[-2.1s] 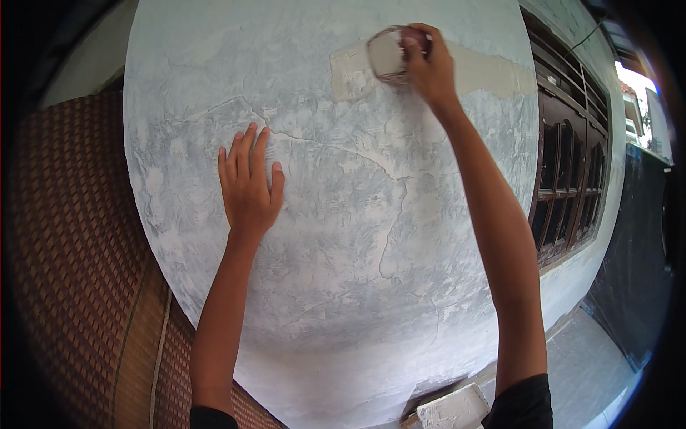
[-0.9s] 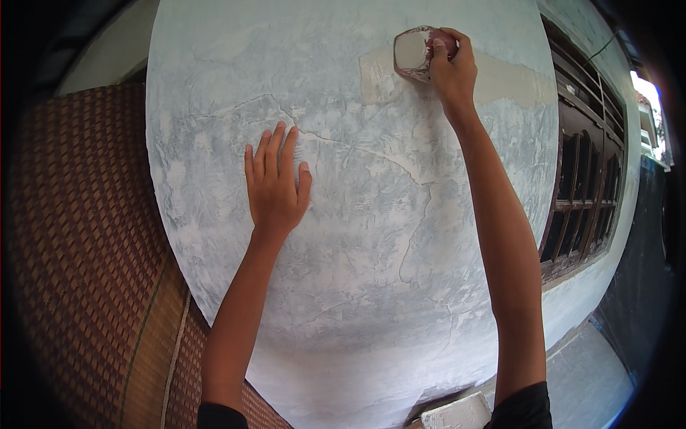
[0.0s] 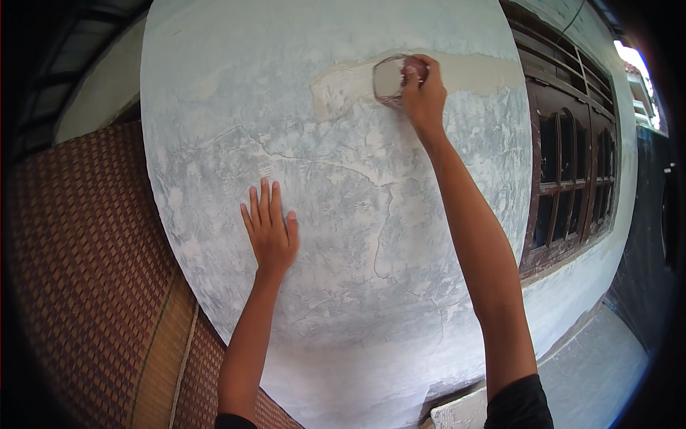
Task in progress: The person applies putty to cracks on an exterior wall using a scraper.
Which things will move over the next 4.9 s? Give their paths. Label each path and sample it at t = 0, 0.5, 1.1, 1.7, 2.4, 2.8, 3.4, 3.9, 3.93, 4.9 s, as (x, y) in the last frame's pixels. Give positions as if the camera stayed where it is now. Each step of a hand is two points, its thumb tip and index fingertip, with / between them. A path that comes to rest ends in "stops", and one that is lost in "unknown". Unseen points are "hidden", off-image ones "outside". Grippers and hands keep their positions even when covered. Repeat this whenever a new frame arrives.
dark red putty scraper: (397, 79) (456, 286) (469, 395) (475, 422) (455, 415) outside outside outside outside (479, 291)
left hand: (287, 215)/(275, 185) (316, 344)/(309, 328) (374, 414)/(374, 408) outside outside outside outside outside outside (366, 346)/(365, 330)
right hand: (408, 70)/(415, 58) (469, 277)/(467, 270) (479, 390)/(478, 385) (478, 419)/(479, 416) (458, 414)/(456, 413) outside/(457, 428) outside outside outside (487, 300)/(482, 289)

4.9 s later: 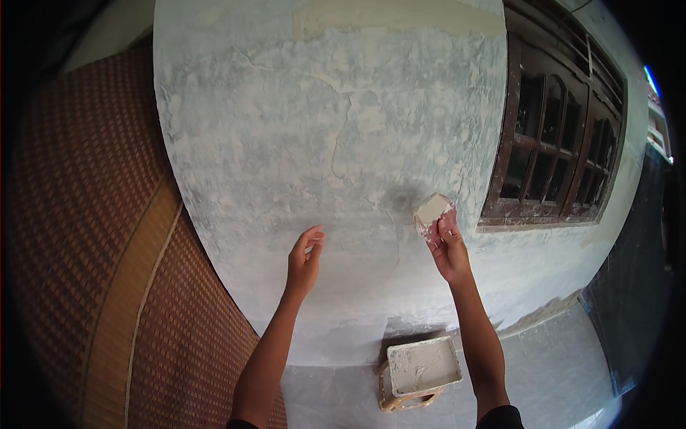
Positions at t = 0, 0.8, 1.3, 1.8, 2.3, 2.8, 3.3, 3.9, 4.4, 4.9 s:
dark red putty scraper: (435, 216) (371, 15) (291, 31) (280, 31) (283, 35) (284, 46) (274, 66) (300, 12) (316, 5) (295, 11)
left hand: (319, 243)/(320, 229) (279, 85)/(273, 64) (250, 86)/(238, 64) (235, 89)/(225, 66) (237, 89)/(227, 67) (238, 88)/(227, 64) (240, 84)/(230, 62) stops
right hand: (441, 225)/(439, 215) (390, 31)/(384, 15) (308, 44)/(294, 30) (282, 50)/(272, 35) (277, 53)/(281, 42) (276, 61)/(283, 52) (278, 81)/(273, 69) (304, 7)/(315, 2) (319, 2)/outside outside

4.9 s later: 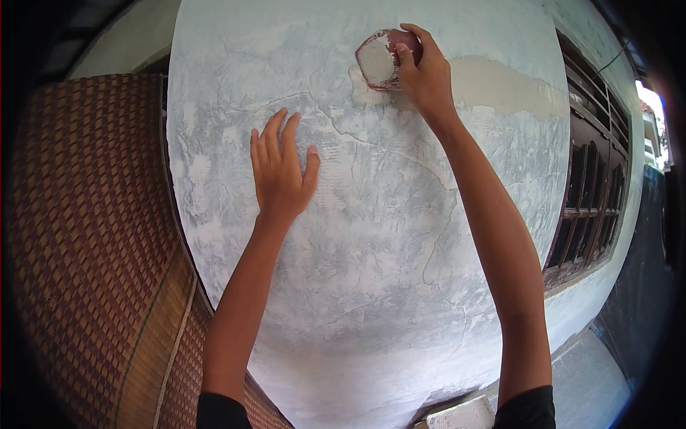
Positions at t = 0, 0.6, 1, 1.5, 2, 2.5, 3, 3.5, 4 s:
dark red putty scraper: (386, 59) (419, 64) (428, 65) (440, 65) (413, 68) (395, 71) (418, 72) (458, 73) (421, 79)
right hand: (403, 46)/(411, 27) (428, 51)/(436, 38) (441, 54)/(451, 43) (450, 55)/(460, 44) (433, 58)/(440, 45) (416, 57)/(424, 44) (439, 61)/(445, 49) (464, 63)/(471, 54) (445, 68)/(452, 57)

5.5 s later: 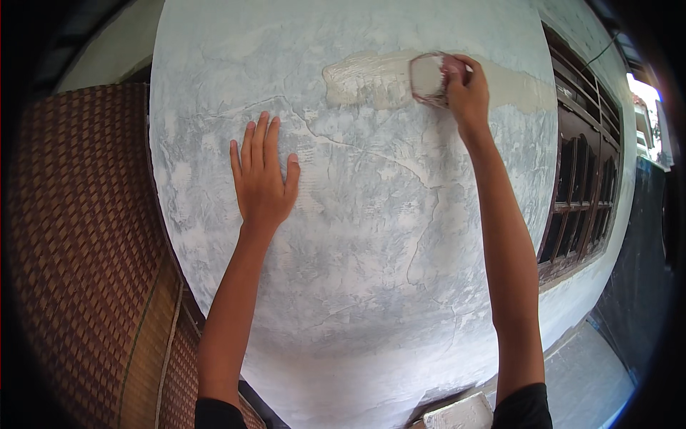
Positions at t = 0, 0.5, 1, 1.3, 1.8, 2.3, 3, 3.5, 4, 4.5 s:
dark red putty scraper: (435, 78) (455, 80) (436, 82) (428, 71) (486, 78) (351, 68) (368, 68) (386, 74) (368, 72) (474, 77)
right hand: (452, 69)/(456, 59) (467, 71)/(472, 63) (452, 72)/(456, 62) (448, 60)/(451, 49) (499, 71)/(506, 65) (373, 51)/(377, 38) (386, 52)/(391, 36) (403, 58)/(408, 44) (383, 54)/(387, 40) (490, 74)/(494, 67)

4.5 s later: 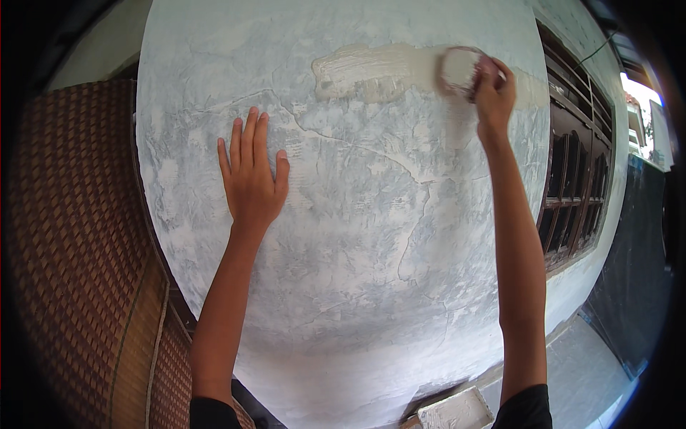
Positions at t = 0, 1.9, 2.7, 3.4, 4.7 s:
dark red putty scraper: (466, 72) (355, 71) (375, 65) (367, 68) (388, 70)
right hand: (483, 69)/(487, 61) (374, 58)/(386, 45) (387, 48)/(392, 37) (382, 53)/(389, 40) (399, 55)/(407, 44)

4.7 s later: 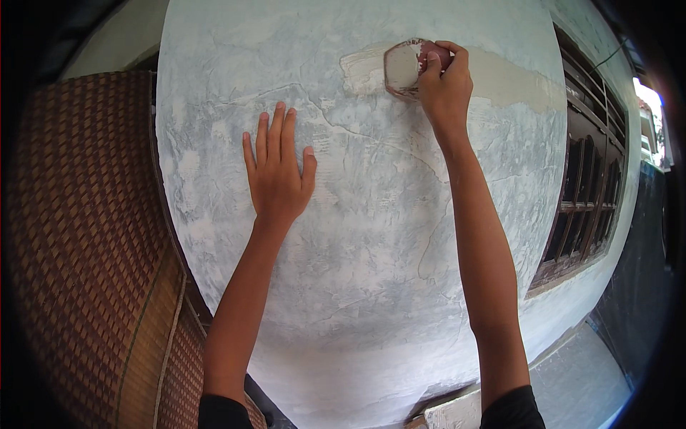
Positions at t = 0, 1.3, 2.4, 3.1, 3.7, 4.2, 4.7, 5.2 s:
dark red putty scraper: (413, 69) (485, 73) (396, 68) (529, 108) (504, 244) (501, 352) (485, 426) outside
left hand: (305, 149)/(293, 112) (306, 150)/(290, 113) (317, 156)/(300, 118) unknown
right hand: (424, 54)/(432, 43) (499, 64)/(503, 59) (422, 56)/(423, 43) (543, 105)/(546, 101) (518, 244)/(518, 238) (511, 351)/(509, 344) (491, 423)/(492, 419) outside/(463, 427)

